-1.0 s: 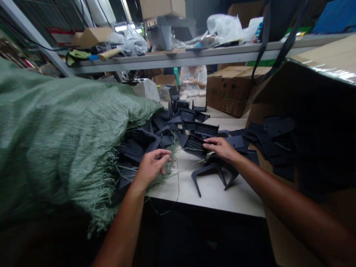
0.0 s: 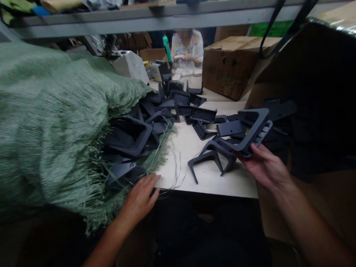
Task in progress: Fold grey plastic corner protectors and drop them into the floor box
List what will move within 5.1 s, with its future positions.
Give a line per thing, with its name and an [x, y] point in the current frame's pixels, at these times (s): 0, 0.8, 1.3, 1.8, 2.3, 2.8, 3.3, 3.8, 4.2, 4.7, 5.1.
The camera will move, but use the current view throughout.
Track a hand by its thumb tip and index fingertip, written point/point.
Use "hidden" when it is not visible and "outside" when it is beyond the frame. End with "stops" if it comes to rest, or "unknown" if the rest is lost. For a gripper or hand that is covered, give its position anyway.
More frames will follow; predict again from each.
grey ribbed U-shaped plastic bracket: [251, 136] [253, 150] [203, 181] [191, 163] [170, 148] [190, 179] [198, 198] [206, 203] [216, 206] [203, 205] [199, 214]
flat grey plastic cover plate: hidden hidden hidden hidden hidden hidden hidden hidden [250, 129] [230, 135] [239, 155]
left hand: [159, 189]/[162, 177] [154, 187]/[158, 176] [212, 183]/[215, 173] [194, 159]/[195, 157] [176, 145]/[176, 137] [201, 172]/[195, 161] [202, 192]/[203, 183] [211, 197]/[212, 189] [221, 198]/[221, 189] [210, 197]/[206, 187] [204, 200]/[202, 193]
right hand: [249, 144]/[246, 136] [255, 159]/[249, 151] [218, 200]/[212, 185] [211, 164]/[209, 157] [275, 152]/[285, 141] [291, 129]/[297, 118] [273, 130]/[272, 124] unknown

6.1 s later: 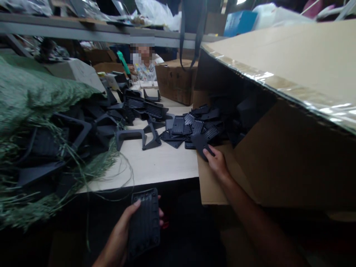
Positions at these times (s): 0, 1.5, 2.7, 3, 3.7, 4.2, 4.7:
grey ribbed U-shaped plastic bracket: [145, 222] outside [134, 191] [133, 190] [137, 193] [139, 196] [150, 196]
flat grey plastic cover plate: [202, 145] [168, 165] [143, 192] [144, 195] [143, 202] [144, 203] [155, 200]
left hand: [143, 200]/[157, 198] [39, 263]/[89, 244] [122, 182]/[145, 175] [127, 192]/[149, 175] [132, 171]/[138, 175] [133, 176]/[139, 180] [127, 167]/[133, 166]
right hand: [204, 148]/[202, 145] [167, 176]/[167, 161] [140, 219]/[142, 190] [143, 199]/[150, 180] [137, 210]/[139, 195] [138, 215]/[142, 196] [163, 189]/[163, 198]

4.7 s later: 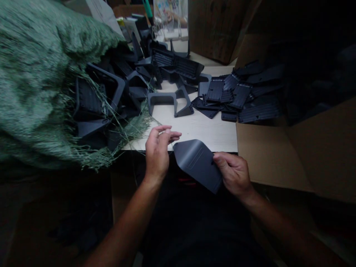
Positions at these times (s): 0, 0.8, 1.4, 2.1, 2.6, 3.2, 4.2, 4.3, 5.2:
grey ribbed U-shaped plastic bracket: [196, 163] [183, 147] [182, 147] [187, 158] [185, 162] [178, 163] [178, 173] [182, 172] [180, 145]
flat grey plastic cover plate: [201, 168] [183, 145] [183, 146] [189, 168] [188, 171] [182, 173] [179, 175] [183, 174] [181, 145]
left hand: [173, 129]/[176, 130] [168, 140]/[166, 146] [177, 153]/[174, 153] [184, 146]/[191, 144] [181, 149]/[186, 147] [171, 150]/[176, 147] [170, 147]/[171, 147] unknown
right hand: [212, 158]/[208, 167] [206, 133]/[205, 133] [192, 148]/[188, 159] [190, 170]/[183, 169] [188, 174]/[187, 174] [189, 177]/[185, 170] [193, 169]/[186, 166] [194, 165]/[187, 164] [212, 143]/[208, 144]

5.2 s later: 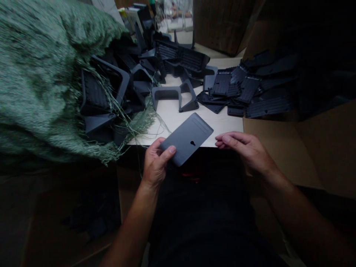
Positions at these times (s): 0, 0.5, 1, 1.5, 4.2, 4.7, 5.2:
grey ribbed U-shaped plastic bracket: [186, 139] [189, 154] [196, 152] [189, 159] hidden hidden hidden
flat grey plastic cover plate: [187, 139] [190, 164] [199, 161] [192, 173] hidden hidden hidden
open cardboard box of grey parts: [83, 219] [83, 219] [83, 219] [83, 219] [68, 230] stops
left hand: [176, 147]/[172, 149] [180, 137]/[195, 141] [188, 141]/[196, 143] [182, 150]/[192, 149] [102, 215]/[106, 215] unknown
right hand: [219, 138]/[215, 139] [197, 171]/[191, 168] [200, 162]/[193, 156] [199, 176]/[194, 160] unknown

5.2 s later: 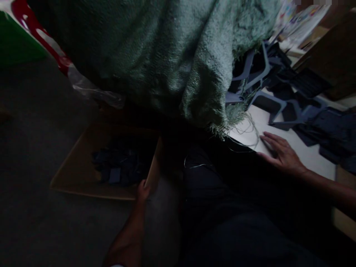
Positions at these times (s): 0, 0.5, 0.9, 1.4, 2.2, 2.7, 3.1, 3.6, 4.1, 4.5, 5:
open cardboard box of grey parts: [116, 165] [112, 165] [119, 170] [123, 161] stops
right hand: [259, 153]/[260, 137] [260, 153]/[260, 137] [258, 156]/[259, 137] [272, 155]/[267, 135] [281, 169]/[277, 146] [280, 169]/[275, 147] [283, 171]/[277, 149] [290, 174]/[279, 151] [286, 172]/[280, 150] [284, 170]/[278, 150] [300, 134]/[291, 124]

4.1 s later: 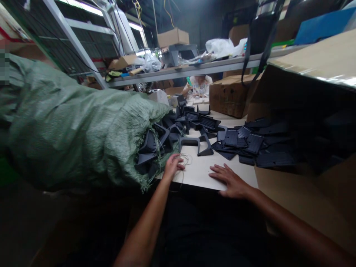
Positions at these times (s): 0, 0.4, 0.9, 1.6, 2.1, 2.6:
grey ribbed U-shaped plastic bracket: [146, 159] [146, 159] [146, 159] [158, 162] [158, 139] [181, 132]
left hand: [181, 158]/[180, 156] [162, 160]/[164, 159] [167, 170]/[171, 167] [168, 176]/[172, 172] [167, 175]/[171, 170] unknown
right hand: [220, 194]/[209, 175] [220, 192]/[209, 176] [189, 166]/[187, 160] [172, 156]/[172, 161] [172, 142]/[172, 146] [189, 141]/[190, 142]

